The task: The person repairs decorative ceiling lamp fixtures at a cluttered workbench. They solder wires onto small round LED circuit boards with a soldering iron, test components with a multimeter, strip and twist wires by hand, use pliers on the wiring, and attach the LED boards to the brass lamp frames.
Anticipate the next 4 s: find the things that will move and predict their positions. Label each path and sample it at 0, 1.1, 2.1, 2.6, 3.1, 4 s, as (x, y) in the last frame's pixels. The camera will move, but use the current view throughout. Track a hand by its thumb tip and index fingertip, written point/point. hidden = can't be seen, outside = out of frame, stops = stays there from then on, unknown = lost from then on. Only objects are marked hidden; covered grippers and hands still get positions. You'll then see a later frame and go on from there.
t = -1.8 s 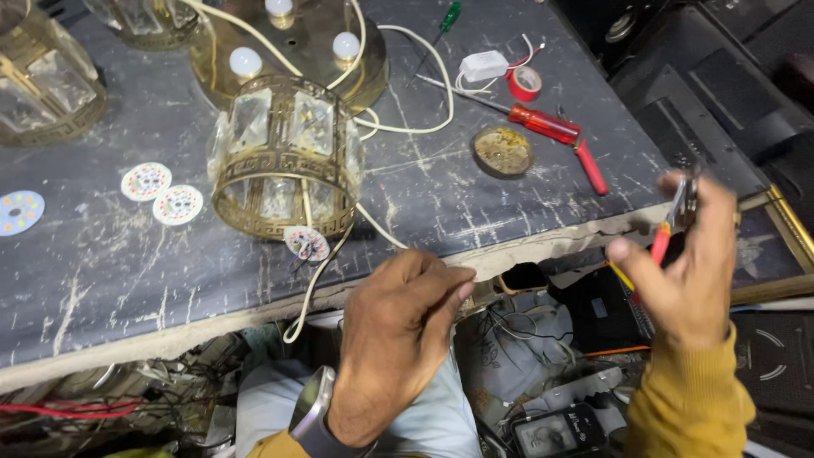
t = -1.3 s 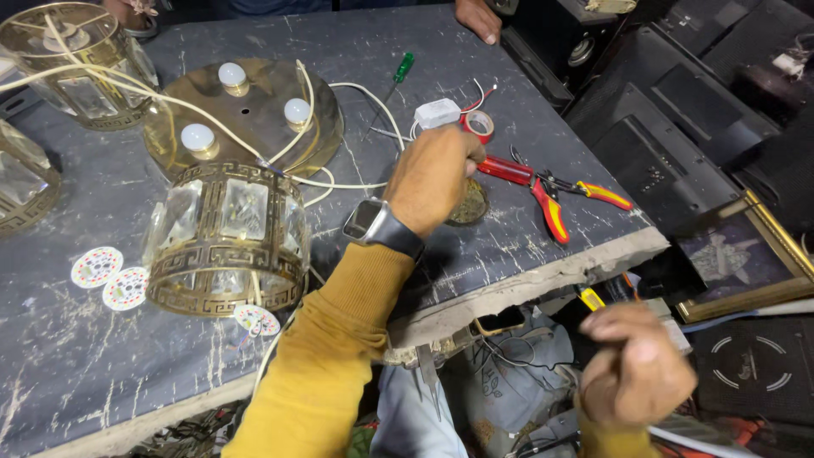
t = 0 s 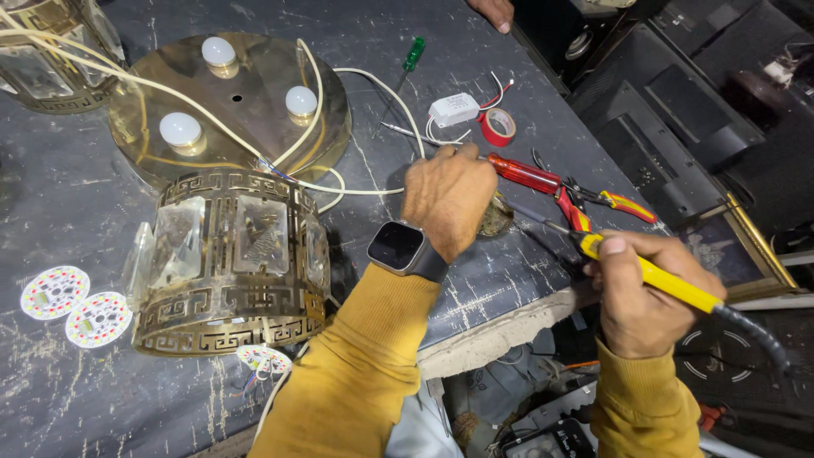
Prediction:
yellow soldering iron: (623, 258) (611, 236) (636, 236) (637, 209) (613, 218) (607, 212)
left hand: (464, 202)/(473, 188) (467, 208)/(474, 192) (473, 183)/(470, 181) (460, 205)/(458, 192) (462, 200)/(459, 186) (463, 210)/(459, 184)
right hand: (619, 235)/(608, 244) (596, 213)/(593, 221) (626, 239)/(644, 219) (635, 189)/(616, 201) (607, 197)/(592, 210) (597, 194)/(584, 206)

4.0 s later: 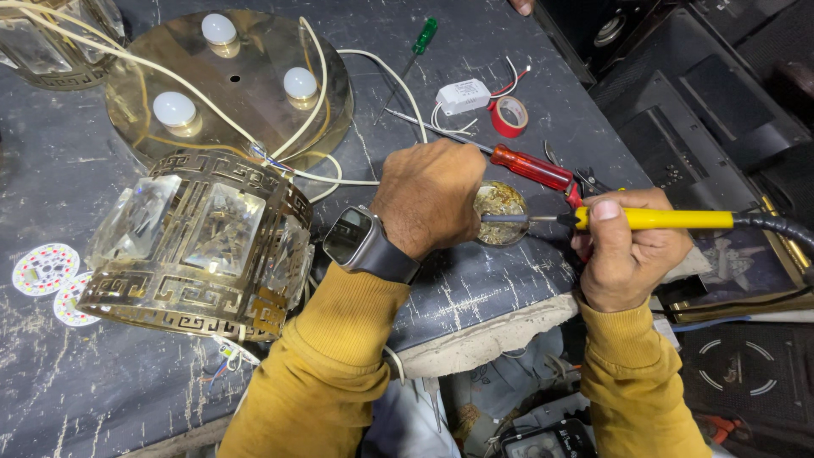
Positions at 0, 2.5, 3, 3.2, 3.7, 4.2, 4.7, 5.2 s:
yellow soldering iron: (623, 219) hidden hidden hidden (175, 117) outside outside outside
left hand: (464, 207)/(462, 180) outside outside outside outside outside outside outside

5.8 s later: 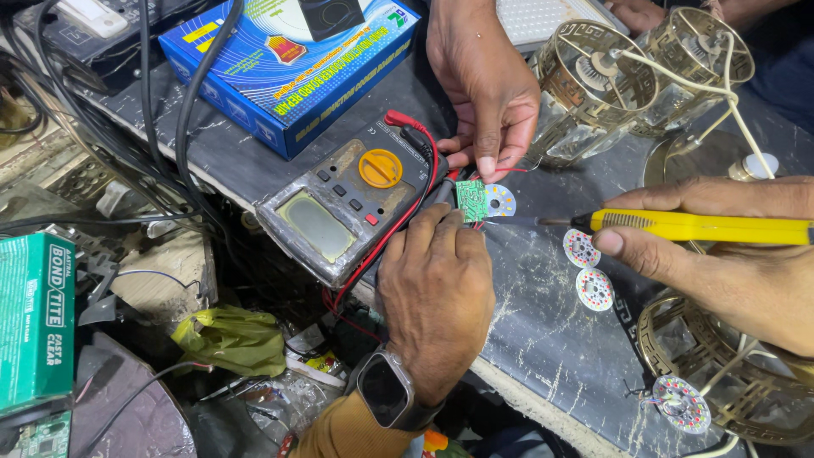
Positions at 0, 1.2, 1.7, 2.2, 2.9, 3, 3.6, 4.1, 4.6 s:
yellow soldering iron: (649, 225) hidden hidden outside outside stops
round white LED board with wires: (680, 405) (680, 405) (680, 405) (680, 405) (680, 405) (680, 405) (712, 441) outside outside

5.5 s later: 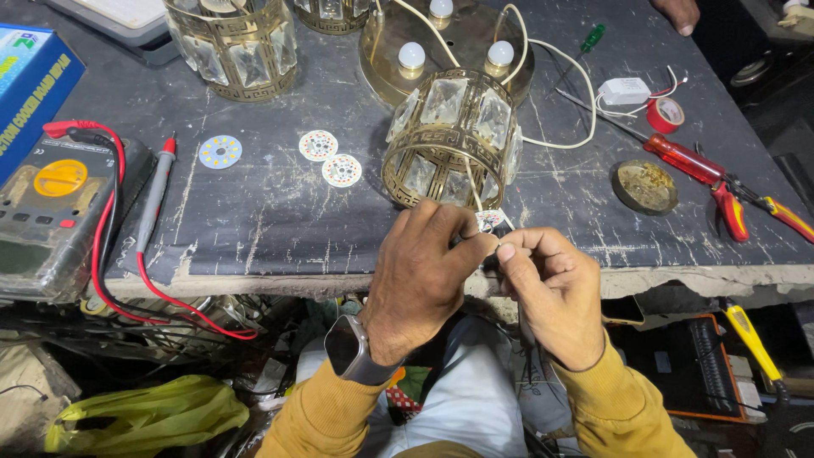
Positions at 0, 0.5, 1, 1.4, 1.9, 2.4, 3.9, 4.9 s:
yellow soldering iron: (747, 333) (747, 333) (747, 333) (747, 333) (747, 333) (747, 333) (747, 333) (763, 329)
round tin of soldering flux: (645, 186) (645, 186) (645, 186) (645, 186) (644, 186) (563, 252) (631, 210) (623, 201)
round white LED board with wires: (487, 221) (482, 219) (487, 220) (486, 222) (491, 220) (501, 212) (477, 216) (473, 223)
left hand: (463, 262)/(491, 242) (482, 268)/(488, 244) (484, 268)/(496, 234) (492, 261)/(498, 236) (494, 250)/(492, 236) (499, 250)/(506, 228) (462, 251)/(481, 235) (469, 242)/(469, 237)
right hand: (507, 251)/(501, 246) (509, 250)/(497, 252) (514, 241)/(503, 247) (517, 245)/(503, 245) (617, 203)/(716, 167) (540, 290)/(644, 236) (622, 244)/(700, 212) outside/(798, 335)

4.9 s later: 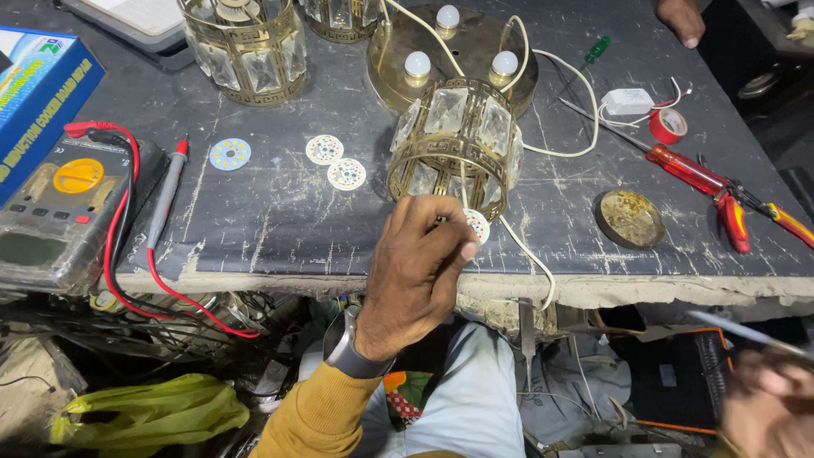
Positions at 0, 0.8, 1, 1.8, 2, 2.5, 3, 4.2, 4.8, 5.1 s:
yellow soldering iron: (763, 338) (628, 240) (624, 241) (626, 239) (624, 239) (626, 238) (629, 237) (550, 234) (557, 230) (549, 234)
left hand: (470, 245)/(470, 240) (455, 265)/(469, 241) (457, 263)/(469, 242) (458, 260)/(468, 242) (460, 261)/(468, 243) (465, 259)/(470, 242) (468, 259)/(470, 240) (460, 225)/(464, 215) (458, 220)/(460, 205) (451, 229)/(453, 221)
right hand: outside/(800, 346) (648, 230)/(649, 239) (649, 227)/(646, 238) (650, 226)/(647, 239) (650, 226)/(646, 237) (652, 226)/(647, 236) (659, 227)/(651, 241) (470, 244)/(538, 230) (467, 242)/(552, 222) (464, 248)/(537, 228)

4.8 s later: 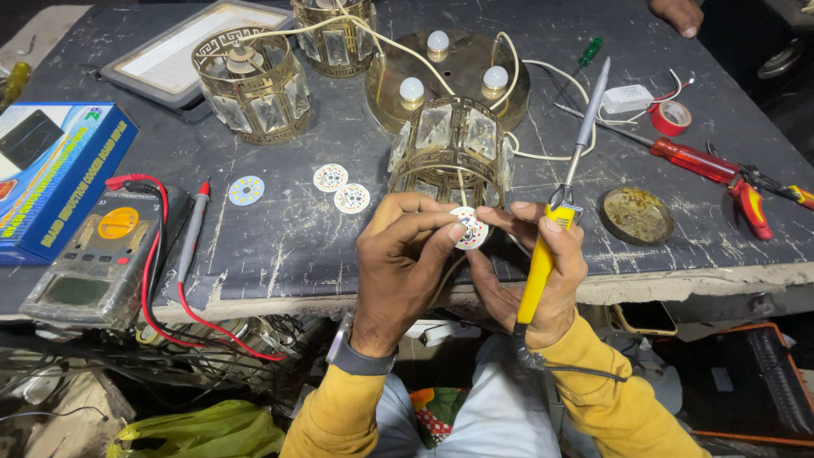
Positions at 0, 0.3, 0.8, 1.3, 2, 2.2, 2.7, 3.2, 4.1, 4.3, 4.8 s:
yellow soldering iron: (551, 229) (544, 233) (528, 236) (520, 240) (514, 245) (513, 245) (517, 245) (699, 302) (620, 265) stops
round white LED board with wires: (468, 228) (465, 233) (459, 239) (455, 243) stops
left hand: (458, 229)/(459, 215) (455, 239)/(456, 230) (455, 247)/(458, 238) (453, 252)/(458, 239) (442, 253)/(435, 228) (448, 250)/(439, 228) (451, 248)/(437, 228) (456, 243)/(448, 228) stops
right hand: (473, 250)/(547, 222) (470, 256)/(534, 229) (469, 255)/(511, 234) (464, 261)/(505, 241) (464, 267)/(500, 241) (465, 267)/(497, 242) (468, 270)/(507, 248) (736, 330)/(709, 301) (623, 263)/(619, 265) (620, 261)/(616, 262) (610, 261)/(611, 261)

